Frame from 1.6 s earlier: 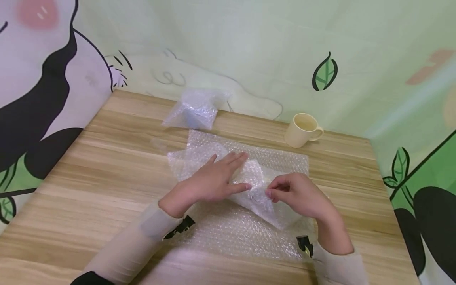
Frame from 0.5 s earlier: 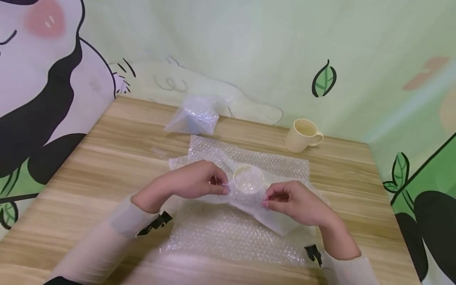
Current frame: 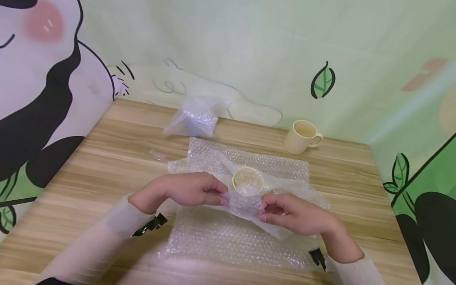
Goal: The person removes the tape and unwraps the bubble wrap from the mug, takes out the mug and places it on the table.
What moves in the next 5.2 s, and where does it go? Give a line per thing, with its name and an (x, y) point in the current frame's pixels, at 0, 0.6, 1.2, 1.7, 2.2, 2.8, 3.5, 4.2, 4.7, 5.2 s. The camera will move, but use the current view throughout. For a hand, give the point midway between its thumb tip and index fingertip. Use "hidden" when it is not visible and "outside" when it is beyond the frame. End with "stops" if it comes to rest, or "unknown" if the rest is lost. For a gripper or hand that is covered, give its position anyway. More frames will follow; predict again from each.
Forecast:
clear bubble wrap sheet: (245, 195) (244, 200) (242, 205) (241, 208) stops
left hand: (220, 202) (222, 206) (218, 203) (219, 209) (218, 212) (218, 213) (217, 206) (219, 174) (228, 165) (233, 160)
right hand: (257, 214) (252, 227) (245, 229) (250, 216) (253, 217) (251, 218) (260, 211) (276, 187) (276, 180) (276, 175)

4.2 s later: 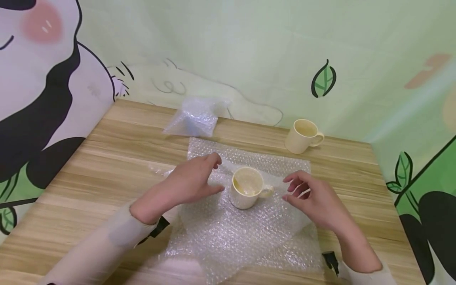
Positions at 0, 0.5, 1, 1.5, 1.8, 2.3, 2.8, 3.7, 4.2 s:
left hand: (219, 174) (228, 166) (233, 160) (235, 152) (236, 148) (238, 145) (238, 156) (235, 165) (236, 165)
right hand: (277, 187) (276, 180) (277, 175) (278, 163) (278, 158) (277, 155) (273, 158) (262, 168) (263, 168)

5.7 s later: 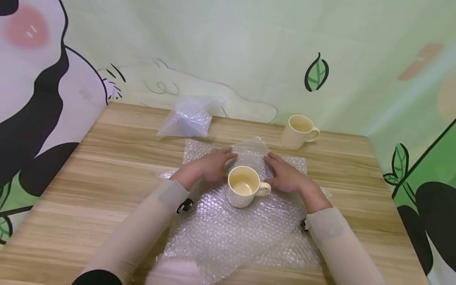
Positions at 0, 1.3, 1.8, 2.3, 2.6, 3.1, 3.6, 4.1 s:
pale yellow mug: (242, 187) (242, 187) (244, 187) (244, 187) (245, 185) (246, 172) (247, 156) (248, 142)
left hand: (231, 164) (235, 182) (239, 187) (240, 186) (241, 183) (242, 172) (242, 158) (243, 143)
right hand: (259, 166) (255, 187) (255, 188) (256, 187) (257, 185) (258, 174) (258, 158) (259, 142)

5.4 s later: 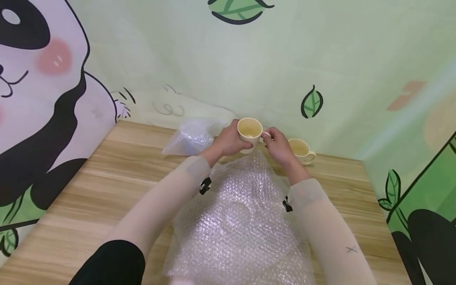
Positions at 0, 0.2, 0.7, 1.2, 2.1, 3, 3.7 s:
left hand: (244, 135) (243, 134) (244, 138) (246, 143) (245, 141) (234, 137) (203, 127)
right hand: (258, 136) (257, 135) (257, 138) (257, 143) (259, 141) (251, 136) (225, 137)

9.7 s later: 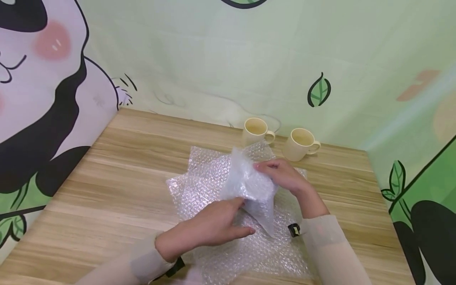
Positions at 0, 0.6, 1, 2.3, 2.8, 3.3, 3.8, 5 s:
left hand: (246, 209) (246, 214) (238, 203) (237, 185) (240, 184) stops
right hand: (251, 165) (245, 167) (248, 164) (242, 185) (242, 186) (243, 183) (242, 183) (240, 181)

